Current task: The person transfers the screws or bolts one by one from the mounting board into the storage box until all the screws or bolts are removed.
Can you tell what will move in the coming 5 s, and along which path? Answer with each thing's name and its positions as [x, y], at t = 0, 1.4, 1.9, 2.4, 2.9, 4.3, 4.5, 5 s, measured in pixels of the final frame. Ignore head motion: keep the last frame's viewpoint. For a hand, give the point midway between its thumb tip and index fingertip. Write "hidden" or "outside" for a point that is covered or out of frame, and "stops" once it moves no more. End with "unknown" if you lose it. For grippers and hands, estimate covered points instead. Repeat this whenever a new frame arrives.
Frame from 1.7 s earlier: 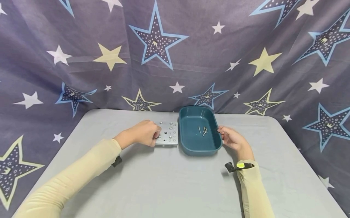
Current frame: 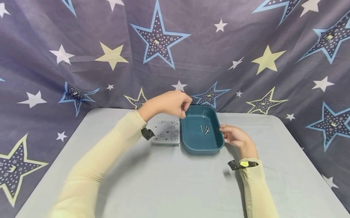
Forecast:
small silver screw: [183, 110] [201, 128] [201, 129] stops
left hand: [178, 112] [195, 125] [195, 125] [194, 121] [193, 119] [162, 125] [164, 128] [168, 129]

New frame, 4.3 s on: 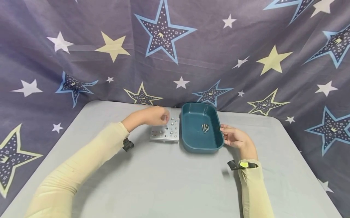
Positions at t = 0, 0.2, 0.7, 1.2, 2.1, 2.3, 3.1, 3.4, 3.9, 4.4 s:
left hand: [163, 122] [165, 125] [168, 126] [173, 128] stops

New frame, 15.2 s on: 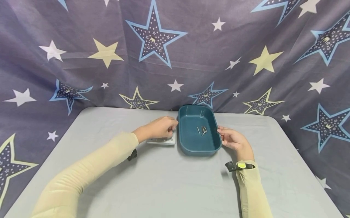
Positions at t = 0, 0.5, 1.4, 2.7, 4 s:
small silver screw: hidden hidden [173, 121] hidden [198, 128]
left hand: [167, 131] [167, 131] [170, 121] [201, 108] [195, 118]

